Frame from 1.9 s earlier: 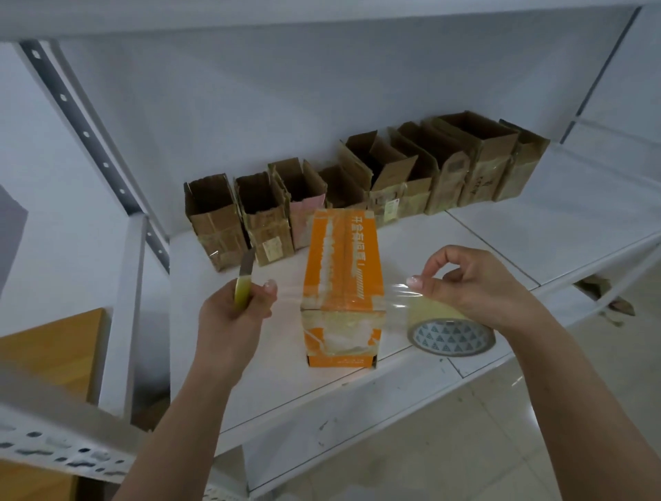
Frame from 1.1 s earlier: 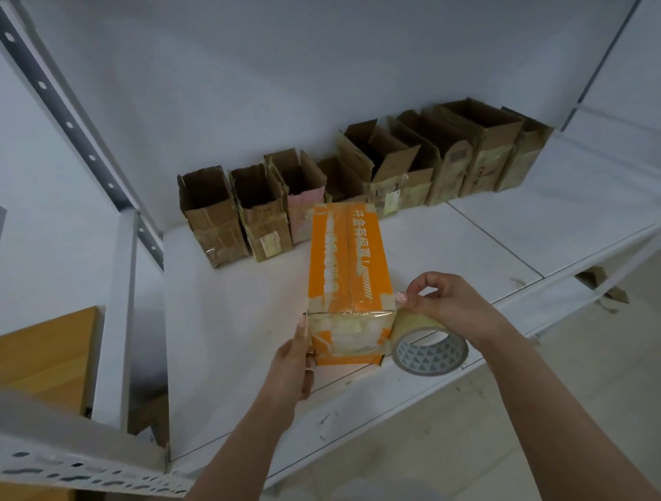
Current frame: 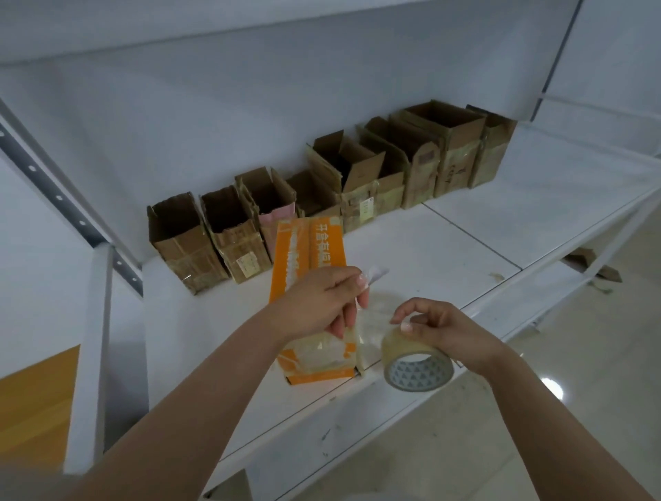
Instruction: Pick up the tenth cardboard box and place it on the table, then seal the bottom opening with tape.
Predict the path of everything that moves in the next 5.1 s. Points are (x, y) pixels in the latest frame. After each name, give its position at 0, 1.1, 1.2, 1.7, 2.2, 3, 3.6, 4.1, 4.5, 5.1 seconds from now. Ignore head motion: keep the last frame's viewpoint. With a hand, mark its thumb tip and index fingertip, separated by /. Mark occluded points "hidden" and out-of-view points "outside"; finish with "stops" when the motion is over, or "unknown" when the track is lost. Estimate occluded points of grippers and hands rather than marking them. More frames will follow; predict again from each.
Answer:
orange cardboard box: (312, 289) (312, 289) (312, 289) (312, 289) (312, 289) (312, 289) (312, 289) (312, 289) (320, 302) (328, 307)
roll of clear tape: (417, 362) (409, 379) (417, 370) (413, 378) (393, 396) (418, 372) (414, 377) (420, 384) (424, 368) (406, 346)
yellow utility knife: (374, 277) (382, 287) (384, 297) (396, 287) (390, 295) (392, 317) (394, 310) (392, 317) (330, 231) (332, 273)
left hand: (364, 273)/(364, 305) (375, 282)/(364, 313) (380, 288)/(365, 319) (393, 281)/(379, 313) (386, 288)/(361, 317) (372, 319)/(358, 328) (387, 304)/(367, 327) (387, 308)/(357, 329) (336, 239)/(328, 253) (332, 315)/(337, 258)
right hand: (390, 329)/(393, 327) (387, 329)/(394, 338) (397, 323)/(402, 332) (392, 328)/(398, 338) (374, 345)/(385, 360) (403, 321)/(411, 335) (401, 323)/(407, 338) (411, 332)/(418, 347) (416, 315)/(425, 330) (398, 297)/(404, 310)

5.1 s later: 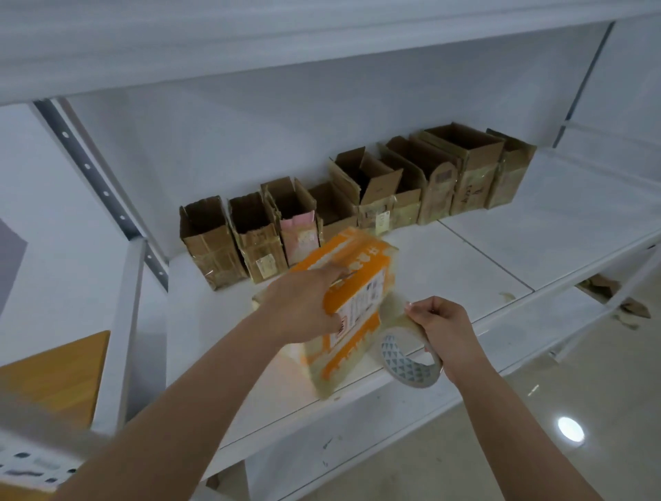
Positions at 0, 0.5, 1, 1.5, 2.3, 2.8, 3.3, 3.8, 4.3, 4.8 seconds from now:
orange cardboard box: (339, 308) (319, 311) (313, 299) (313, 305) (316, 295) stops
roll of clear tape: (410, 352) (418, 343) (426, 331) (416, 321) (378, 310) (418, 333) (394, 349) (392, 350) (389, 352) (417, 363)
yellow utility knife: (344, 276) (347, 271) (361, 280) (296, 273) (247, 268) (215, 312) (257, 338) (252, 342) (354, 267) (372, 281)
left hand: (342, 315)/(350, 263) (348, 296)/(342, 247) (384, 304)/(364, 266) (335, 304)/(334, 274) (272, 255)/(272, 279) (240, 303)/(241, 328) (277, 327)/(281, 357) (268, 323)/(276, 357) (353, 264)/(349, 300) (366, 277)/(358, 310)
right hand: (406, 305)/(410, 317) (416, 293)/(419, 307) (424, 281)/(427, 296) (394, 266)/(399, 280) (359, 260)/(356, 241) (366, 290)/(387, 287) (358, 308)/(372, 307) (358, 306)/(367, 312) (389, 321)/(378, 313) (393, 322)/(396, 328)

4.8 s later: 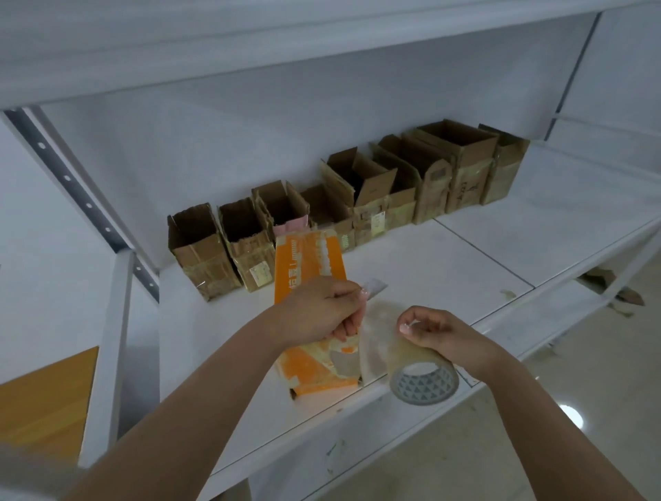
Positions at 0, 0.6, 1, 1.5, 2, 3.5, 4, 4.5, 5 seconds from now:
roll of clear tape: (421, 372) (438, 369) (416, 398) (415, 385) (410, 379) (405, 303) (404, 281) (408, 303) (402, 308)
yellow utility knife: (372, 289) (387, 303) (395, 310) (389, 312) (378, 335) (367, 269) (294, 224) (215, 334) (209, 378)
left hand: (366, 286)/(359, 321) (380, 314)/(360, 331) (380, 305)/(367, 337) (369, 310)/(357, 339) (361, 331)/(345, 349) (399, 275)/(395, 292) (315, 221)/(322, 248) (211, 355)/(213, 351) (222, 338)/(223, 324)
right hand: (395, 330)/(398, 336) (405, 323)/(413, 332) (386, 348)/(397, 359) (388, 338)/(396, 347) (387, 327)/(392, 338) (402, 255)/(405, 264) (410, 246)/(410, 246) (406, 312)/(401, 307) (371, 295)/(373, 292)

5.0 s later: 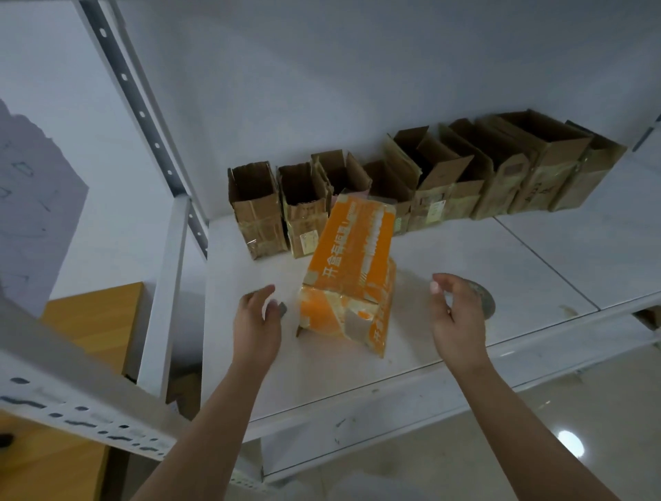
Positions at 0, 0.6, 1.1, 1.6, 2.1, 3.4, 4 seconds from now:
orange cardboard box: (349, 273) (361, 266) (383, 255) (383, 289) (389, 300) (389, 292) (381, 287)
left hand: (271, 298)/(272, 284) (343, 278)/(330, 253) (375, 259)/(345, 223) (348, 228)/(365, 189) (370, 232)/(383, 217) (364, 222)/(377, 214) (348, 218)/(364, 214)
right hand: (432, 284)/(429, 281) (374, 289)/(376, 274) (398, 260)/(405, 249) (428, 247)/(420, 269) (429, 245)/(431, 281) (465, 235)/(432, 208) (475, 235)/(422, 224)

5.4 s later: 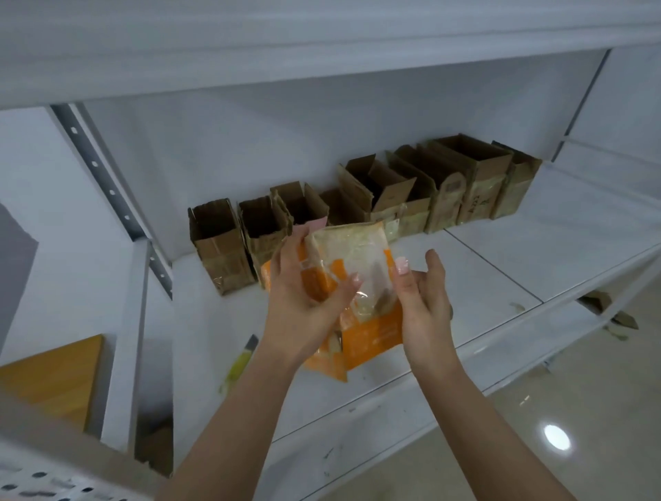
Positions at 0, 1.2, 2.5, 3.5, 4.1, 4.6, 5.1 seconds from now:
orange cardboard box: (346, 297) (329, 318) (337, 315) (348, 315) (348, 326) (343, 337) (343, 336)
left hand: (361, 275)/(320, 219) (311, 258)/(285, 228) (305, 252)/(309, 245) (320, 249)/(320, 237) (328, 266)/(326, 255) (342, 276)/(333, 270) (352, 283)/(334, 272)
right hand: (400, 263)/(427, 242) (353, 257)/(367, 249) (362, 254)/(370, 242) (388, 244)/(370, 243) (385, 255)/(366, 257) (365, 268)/(355, 269) (359, 271)/(357, 270)

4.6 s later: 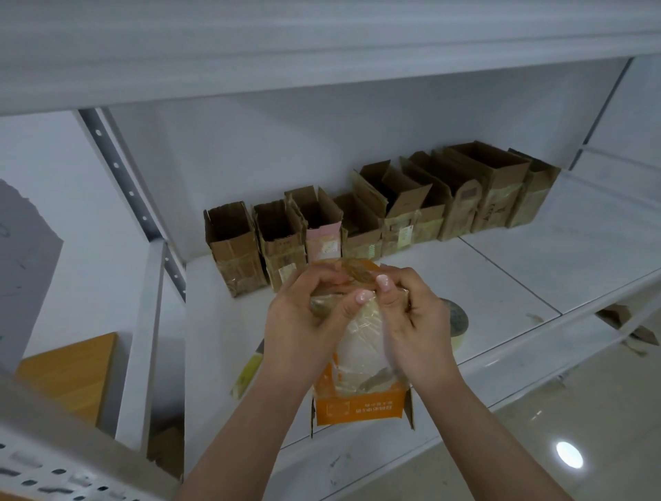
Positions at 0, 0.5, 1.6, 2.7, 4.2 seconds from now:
orange cardboard box: (360, 344) (360, 343) (318, 279) (449, 309) outside
left hand: (361, 282)/(351, 275) (371, 290)/(351, 277) (267, 198)/(275, 227) (391, 296)/(372, 322) outside/(647, 248)
right hand: (384, 274)/(373, 275) (378, 277)/(374, 276) (370, 326)/(377, 275) (503, 302)/(508, 304) outside

